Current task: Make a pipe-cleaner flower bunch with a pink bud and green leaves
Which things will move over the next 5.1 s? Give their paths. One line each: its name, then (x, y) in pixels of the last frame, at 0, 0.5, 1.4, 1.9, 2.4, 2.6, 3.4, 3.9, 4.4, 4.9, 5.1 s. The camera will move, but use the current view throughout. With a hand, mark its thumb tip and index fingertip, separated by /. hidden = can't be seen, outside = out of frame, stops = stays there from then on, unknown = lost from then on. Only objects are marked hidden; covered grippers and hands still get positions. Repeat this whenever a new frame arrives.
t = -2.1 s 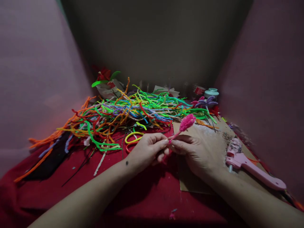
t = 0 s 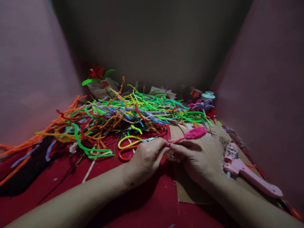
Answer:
pink pipe-cleaner bud on stem: (192, 134) (192, 132) (183, 125) (184, 125) (186, 125) (187, 126) (187, 129) (193, 137) (186, 125) (189, 128) (189, 130)
left hand: (168, 149)/(170, 151) (169, 147)/(168, 156) (170, 146)/(170, 153) (169, 149)/(169, 155) (171, 145)/(170, 154) (170, 149)/(169, 151) (170, 146)/(167, 153) (166, 150)/(166, 155) (170, 147)/(169, 154) (168, 150)/(168, 152) (166, 148)/(166, 155)
right hand: (172, 145)/(172, 149) (171, 146)/(170, 146) (172, 146)/(169, 145) (172, 148)/(170, 151) (172, 144)/(171, 148) (172, 142)/(172, 149) (170, 145)/(169, 149) (171, 145)/(169, 148) (170, 146)/(168, 144) (172, 146)/(171, 147) (170, 147)/(168, 147)

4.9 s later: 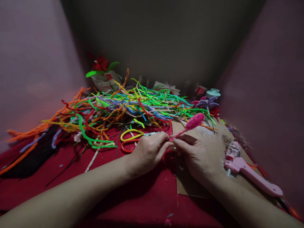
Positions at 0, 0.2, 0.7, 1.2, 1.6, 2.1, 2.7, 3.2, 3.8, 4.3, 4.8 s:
pink pipe-cleaner bud on stem: (193, 123) (193, 125) (191, 125) (192, 127) (196, 132) (197, 129) (196, 123) (198, 124) (193, 125) (198, 128) (202, 127)
right hand: (174, 139)/(174, 141) (172, 141)/(170, 141) (172, 142)/(169, 141) (173, 141)/(172, 140) (173, 140)/(171, 141) (172, 142)/(171, 142) (174, 144)/(175, 140) (173, 141)/(175, 140) (172, 141)/(172, 141) (175, 140)/(171, 150) (174, 139)/(171, 140)

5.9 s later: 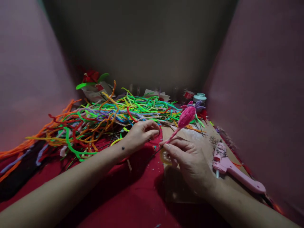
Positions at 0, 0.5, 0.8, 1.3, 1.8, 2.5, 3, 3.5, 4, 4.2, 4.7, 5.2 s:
pink pipe-cleaner bud on stem: (185, 119) (193, 115) (192, 115) (197, 115) (190, 119) (180, 121) (179, 117) (175, 118) (177, 120) (179, 122) (185, 125) (185, 124)
green pipe-cleaner leaf: hidden hidden hidden hidden (171, 120) (172, 125) (172, 123) (168, 123) (165, 124) (166, 125) (172, 122) (170, 124)
small roll of clear tape: (169, 156) (177, 146) (178, 148) (181, 146) (174, 151) (172, 157) (172, 154) (172, 155) (173, 156) (173, 157) (174, 155) (173, 154)
left hand: (161, 131)/(161, 133) (180, 117)/(178, 118) unknown
right hand: (165, 145)/(163, 151) (174, 134)/(170, 136) (174, 136)/(170, 138) (178, 135)/(176, 138) (170, 136)/(170, 143) (166, 143)/(161, 142) (168, 139)/(164, 140) (166, 142)/(163, 140) (166, 142)/(166, 145) (165, 144)/(164, 144) (166, 143)/(162, 140) (166, 141)/(162, 137)

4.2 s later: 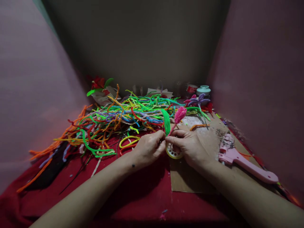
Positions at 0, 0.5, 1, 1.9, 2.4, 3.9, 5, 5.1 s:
pink pipe-cleaner bud on stem: (180, 116) (185, 118) (185, 117) (184, 117) (187, 120) (179, 110) (186, 112) (187, 114)
green pipe-cleaner leaf: (166, 120) (172, 117) (171, 119) (169, 119) (174, 119) (178, 123) (183, 124) (183, 124)
small roll of clear tape: (174, 149) (175, 147) (175, 147) (175, 147) (175, 147) (171, 143) stops
left hand: (164, 142)/(163, 145) (165, 138)/(166, 143) (168, 137)/(167, 139) (168, 137)/(166, 138) (167, 138)/(167, 140) (166, 139)/(161, 144) stops
right hand: (167, 137)/(166, 138) (167, 137)/(164, 134) stops

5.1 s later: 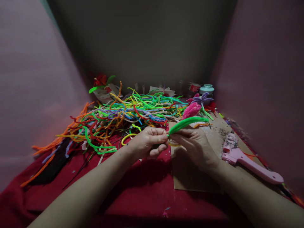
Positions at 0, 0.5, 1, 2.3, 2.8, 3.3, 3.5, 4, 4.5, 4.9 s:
pink pipe-cleaner bud on stem: (191, 111) (194, 112) (188, 112) (194, 120) (184, 107) (186, 108) (187, 110) (187, 109) (191, 113) (191, 116)
green pipe-cleaner leaf: (187, 122) (181, 119) (175, 113) (182, 115) (182, 120) (186, 120) (186, 123) (187, 124) (179, 116) (178, 118)
left hand: (170, 137)/(166, 144) (170, 136)/(168, 141) (170, 133)/(165, 139) (166, 135)/(165, 139) (169, 136)/(164, 142) (172, 137)/(167, 134) (168, 134)/(168, 136) (168, 133)/(168, 136) (169, 134)/(168, 141) (169, 135)/(167, 138)

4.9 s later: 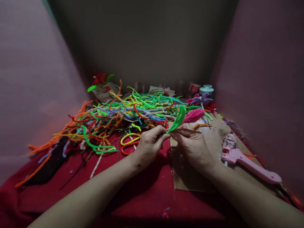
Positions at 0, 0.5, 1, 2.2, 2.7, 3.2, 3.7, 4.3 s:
pink pipe-cleaner bud on stem: (192, 117) (195, 120) (190, 112) (194, 115) (192, 113) (192, 118) (190, 115) (187, 109)
green pipe-cleaner leaf: (179, 118) (182, 119) (175, 113) (188, 126) (179, 113) (180, 116) (177, 113) (176, 117)

